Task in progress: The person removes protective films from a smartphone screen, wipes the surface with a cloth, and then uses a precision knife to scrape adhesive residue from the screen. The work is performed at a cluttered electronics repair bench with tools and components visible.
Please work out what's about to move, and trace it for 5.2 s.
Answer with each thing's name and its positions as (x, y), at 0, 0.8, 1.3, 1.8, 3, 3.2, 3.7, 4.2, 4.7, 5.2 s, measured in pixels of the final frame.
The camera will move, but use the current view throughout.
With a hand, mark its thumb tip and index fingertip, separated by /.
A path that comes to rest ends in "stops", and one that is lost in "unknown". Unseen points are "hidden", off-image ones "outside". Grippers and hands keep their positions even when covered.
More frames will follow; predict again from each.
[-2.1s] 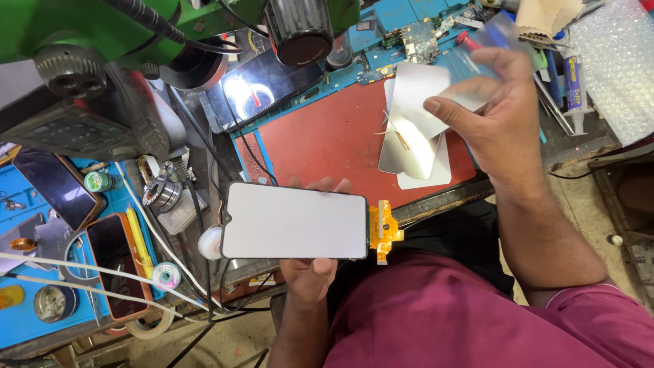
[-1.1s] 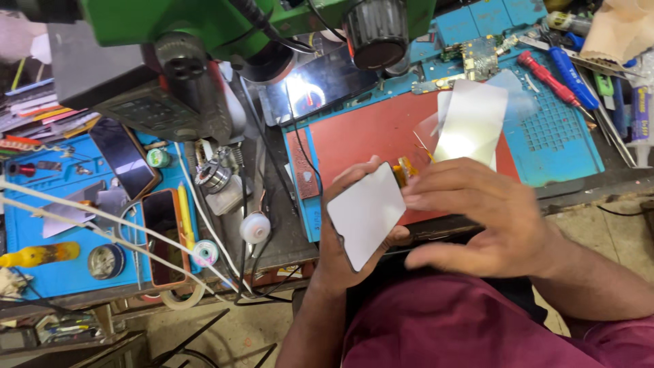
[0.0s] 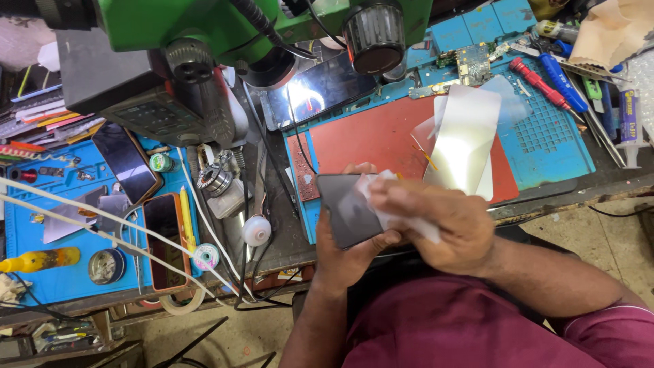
phone screen with orange flex cable: (353, 210) (326, 218) (312, 211) (349, 213) (326, 224) (319, 220) (360, 206) (355, 210) (360, 161) (366, 166)
frosted white diffuser film: (393, 206) (429, 181) (447, 145) (431, 151) (443, 144) (443, 144) (470, 129) (451, 154) stops
shiny translucent prism film: (345, 210) (326, 218) (312, 211) (349, 213) (462, 175) (472, 146) (476, 129) (603, 153) (620, 178) (635, 166)
silvery gray screen film: hidden hidden hidden hidden (326, 224) (319, 220) (360, 206) (355, 210) (360, 161) (366, 166)
left hand: (395, 237)/(354, 171) (365, 240)/(319, 173) (343, 245)/(312, 174) (389, 242)/(345, 175) (371, 251)/(324, 178) (359, 251)/(315, 177) (351, 245)/(377, 191) (333, 239)/(376, 200) (361, 189)/(333, 141) (454, 192)/(414, 128)
right hand: (394, 220)/(390, 186) (466, 145)/(479, 116) (481, 112)/(494, 82) (425, 168)/(434, 133) (476, 154)/(489, 133) (493, 129)/(508, 109) (454, 135)/(495, 66) (484, 140)/(491, 112) (614, 152)/(647, 131) outside

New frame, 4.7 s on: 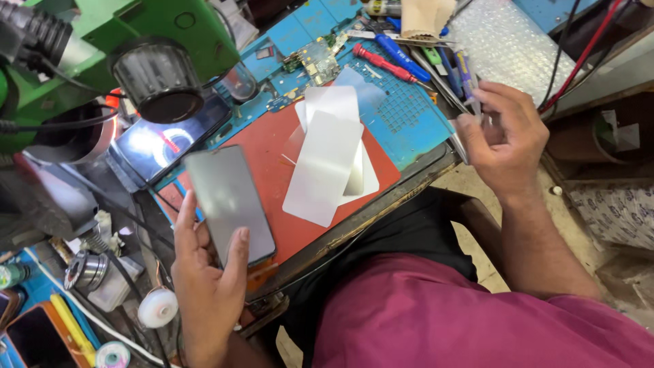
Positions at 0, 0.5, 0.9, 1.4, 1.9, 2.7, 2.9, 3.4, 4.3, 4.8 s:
phone screen with orange flex cable: (231, 204) (245, 203) stops
shiny metal backplate: (337, 135) (337, 135) (337, 135) (347, 131) (294, 110) (337, 140) (337, 140) (329, 132) (299, 190) (320, 179)
frosted white diffuser film: (323, 169) (323, 169) (329, 146) (291, 169) (311, 191) (340, 225) (285, 265) (320, 234) (308, 253) (321, 251)
shiny translucent prism film: (472, 138) (482, 122) (506, 86) (429, 126) (383, 160) (370, 209) (315, 264) (351, 227) (340, 256) (351, 259)
opaque white backing sheet: (366, 174) (366, 174) (366, 174) (366, 174) (366, 174) (366, 174) (366, 174) (366, 174) (346, 141) (378, 80)
silvery gray screen film: (231, 204) (245, 203) stops
left hand: (243, 234)/(193, 193) (331, 208)/(258, 163) (351, 158)/(287, 97) (302, 156)/(286, 144) (294, 177)/(285, 143) (346, 222)/(340, 206) (284, 264)/(287, 245) (317, 225)/(309, 191) (304, 249)/(303, 222) (315, 242)/(316, 212)
right hand: (461, 115)/(477, 91) (496, 97)/(517, 92) (544, 55)/(547, 54) (426, 62)/(408, 61) (388, 100)/(394, 74) (401, 147)/(387, 141) (383, 212)/(382, 182) (353, 179)/(361, 123) (340, 116)/(342, 73) (412, 62)/(417, 51)

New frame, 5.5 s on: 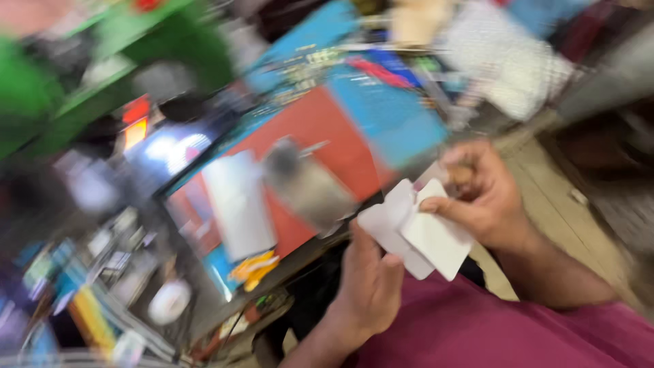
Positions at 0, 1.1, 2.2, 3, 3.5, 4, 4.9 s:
phone screen with orange flex cable: (238, 206) (238, 206) (238, 206) (238, 206) (238, 206) (255, 180) (319, 244)
shiny metal backplate: (307, 186) (307, 186) (341, 177) (350, 190) (377, 90) (365, 84) (365, 84)
frosted white diffuser film: (401, 230) outside hidden hidden hidden hidden hidden
opaque white backing sheet: (441, 233) outside hidden hidden hidden hidden hidden
silvery gray screen film: (238, 206) (238, 206) (238, 206) (238, 206) (238, 206) (255, 180) (319, 244)
left hand: (393, 263)/(384, 211) (330, 269)/(320, 274) (294, 215)/(235, 163) (301, 209)/(286, 199) (278, 206)/(210, 174) (287, 198)/(190, 146) (300, 244)/(252, 203)
right hand: (430, 202)/(445, 158) outside (350, 203)/(331, 150) (364, 179)/(362, 159) (388, 84)/(398, 54) (340, 132)/(334, 113) (322, 147)/(308, 138)

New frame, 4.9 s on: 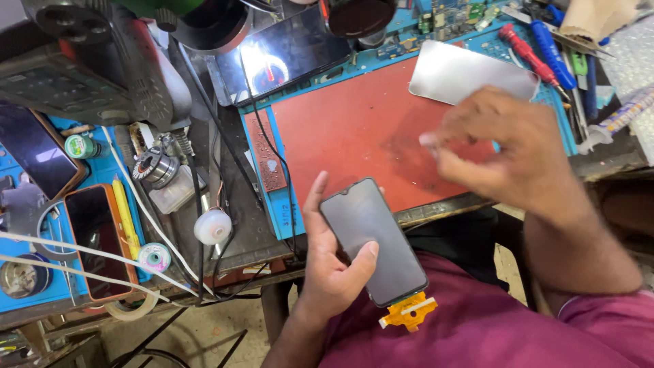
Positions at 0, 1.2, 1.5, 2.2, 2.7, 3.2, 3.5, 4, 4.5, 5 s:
phone screen with orange flex cable: (373, 243) (374, 235) (374, 237) (374, 236) (373, 238) (374, 240) (374, 240) (376, 240) (381, 240) (387, 242)
small precision knife blade: (429, 143) (375, 175) (376, 176) (378, 176) (377, 178) (378, 182) (380, 184) (381, 190) (381, 195) (409, 140)
silvery gray screen film: (373, 243) (374, 235) (374, 237) (374, 236) (373, 238) (374, 240) (374, 240) (376, 241) (381, 242) (387, 244)
left hand: (369, 245)/(327, 182) (367, 219)/(337, 182) (368, 220)/(338, 183) (369, 221)/(340, 185) (371, 223)/(342, 187) (372, 224)/(347, 188) (373, 226)/(348, 189) (375, 226)/(347, 186) (377, 222)/(361, 182) (381, 227)/(368, 194)
right hand: (438, 152)/(429, 137) (386, 181)/(381, 167) (391, 181)/(383, 170) (391, 182)/(385, 171) (391, 183)/(384, 177) (394, 185)/(385, 179) (397, 189)/(386, 179) (401, 183)/(387, 181) (405, 191)/(387, 190) (416, 150)/(409, 139)

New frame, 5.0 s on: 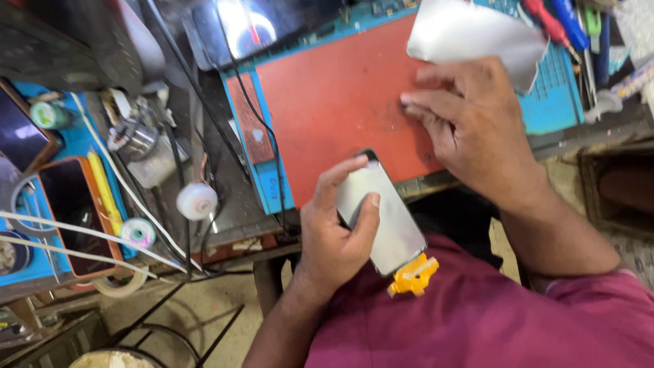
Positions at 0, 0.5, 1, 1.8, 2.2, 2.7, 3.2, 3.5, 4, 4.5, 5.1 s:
phone screen with orange flex cable: (380, 215) (384, 230) (376, 219) (329, 171) (339, 181) (344, 179) (318, 182) (265, 143) (371, 150) (350, 158) (338, 141)
small precision knife blade: (405, 102) (421, 116) stops
silvery gray screen film: (380, 217) (385, 236) (385, 238) (434, 282) (486, 228) (604, 177) outside outside hidden hidden hidden
left hand: (373, 197)/(360, 162) (331, 207)/(348, 150) (308, 204)/(385, 163) (258, 150)/(329, 100) (268, 151)/(347, 108) (275, 148)/(354, 105) (321, 188)/(265, 110) (276, 144)/(272, 105) (378, 172)/(357, 108) (344, 163)/(299, 101) (357, 167)/(291, 67)
right hand: (412, 113)/(405, 100) (377, 172)/(391, 163) (413, 246)/(418, 246) (546, 301)/(557, 297) (593, 226)/(611, 228) (632, 179)/outside outside outside outside (434, 121)/(436, 79) (422, 115)/(420, 59)

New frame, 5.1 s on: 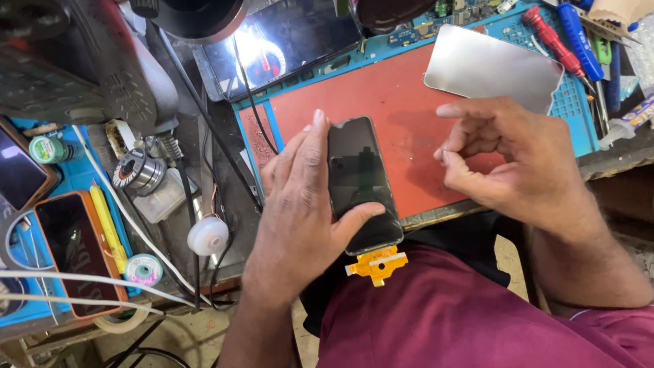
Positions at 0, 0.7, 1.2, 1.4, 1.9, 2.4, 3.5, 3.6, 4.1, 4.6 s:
phone screen with orange flex cable: (361, 186) (361, 181) (361, 177) (362, 178) (362, 180) (378, 189) (369, 129) (365, 128) (353, 121) (353, 122)
small precision knife blade: (439, 154) (381, 122) (379, 128) (380, 133) (403, 130) (430, 135) (405, 156) (410, 163) (375, 184) (378, 185)
left hand: (378, 210)/(315, 115) (368, 187)/(341, 133) (371, 185)/(339, 130) (370, 186)/(339, 131) (368, 184)/(356, 120) (373, 281)/(365, 278) (374, 200)/(319, 147) (370, 200)/(312, 149) (361, 196)/(305, 140) (359, 195)/(302, 135)
right hand: (445, 158)/(444, 106) (390, 127)/(389, 110) (383, 134)/(382, 118) (386, 137)/(382, 122) (405, 133)/(397, 116) (434, 130)/(435, 125) (418, 164)/(413, 149) (417, 168)/(413, 155) (383, 190)/(375, 178) (386, 194)/(378, 178)

